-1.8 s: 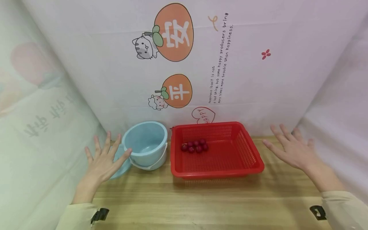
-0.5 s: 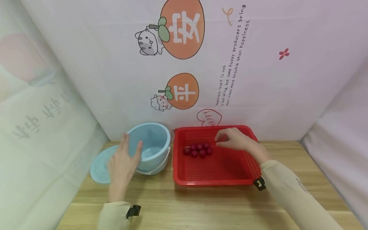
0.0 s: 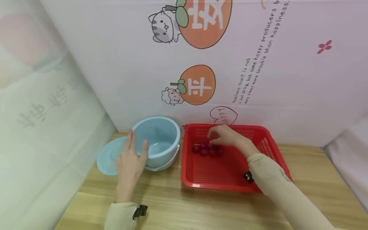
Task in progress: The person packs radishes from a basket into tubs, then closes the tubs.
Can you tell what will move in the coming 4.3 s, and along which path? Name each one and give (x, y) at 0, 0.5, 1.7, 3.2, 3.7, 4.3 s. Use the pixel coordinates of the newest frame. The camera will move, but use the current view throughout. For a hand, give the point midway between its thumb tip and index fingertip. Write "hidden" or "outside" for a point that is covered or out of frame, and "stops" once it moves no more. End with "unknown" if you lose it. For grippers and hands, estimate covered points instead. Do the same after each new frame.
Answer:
small red radish: (196, 148) (195, 147) (193, 125) (163, 128) (160, 135) (160, 137)
right hand: (211, 141) (194, 152) (194, 125) (165, 129) (162, 137) (163, 139)

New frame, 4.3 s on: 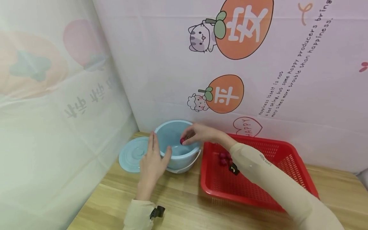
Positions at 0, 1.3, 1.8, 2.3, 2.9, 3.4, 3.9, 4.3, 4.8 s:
right hand: (186, 143) (185, 142) (187, 138) (192, 136) (233, 133) (225, 146) (223, 155) (223, 157) (223, 150)

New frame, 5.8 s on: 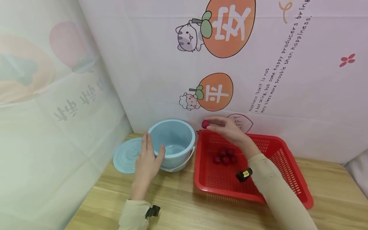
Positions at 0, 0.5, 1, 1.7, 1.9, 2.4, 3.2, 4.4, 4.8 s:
small red radish: (205, 124) (184, 126) (183, 127) (179, 135) (179, 135) (184, 149) stops
right hand: (210, 124) (190, 126) (187, 128) (182, 136) (182, 135) (181, 136) (184, 133) (209, 135) (217, 136)

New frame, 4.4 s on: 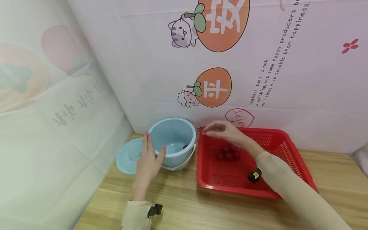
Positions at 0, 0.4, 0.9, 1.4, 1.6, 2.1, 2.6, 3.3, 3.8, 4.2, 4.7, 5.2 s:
small red radish: (220, 156) (220, 156) (220, 156) (219, 152) (219, 152) (214, 124) (211, 125) (184, 124) (181, 128) (180, 133) (179, 137) hidden
right hand: (209, 132) (217, 133) (219, 152) (220, 158) (219, 158) (216, 128) (213, 125) (187, 124) (183, 130) (181, 136) stops

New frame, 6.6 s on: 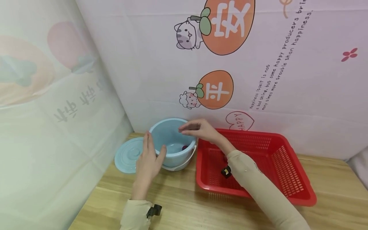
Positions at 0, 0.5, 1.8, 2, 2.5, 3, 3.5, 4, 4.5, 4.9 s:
small red radish: (225, 151) (225, 151) (225, 150) (225, 149) (225, 150) (224, 150) (219, 147) (218, 129) (204, 127) (189, 128)
right hand: (185, 132) (202, 129) (227, 150) (226, 150) (227, 151) (226, 151) (221, 147) (222, 128) (207, 127) (195, 128)

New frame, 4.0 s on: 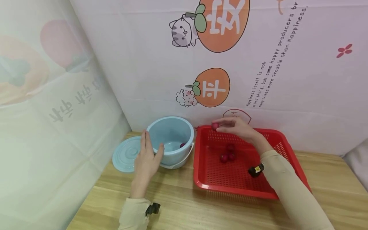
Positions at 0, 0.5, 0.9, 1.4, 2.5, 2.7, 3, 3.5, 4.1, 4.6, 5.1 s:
small red radish: (215, 127) (201, 125) (186, 126) (185, 127) (177, 137) (177, 138) (177, 139) hidden hidden hidden hidden
right hand: (219, 126) (204, 125) (191, 126) (190, 127) (180, 138) (180, 140) (179, 141) (177, 138) (180, 133) (181, 130) (185, 130)

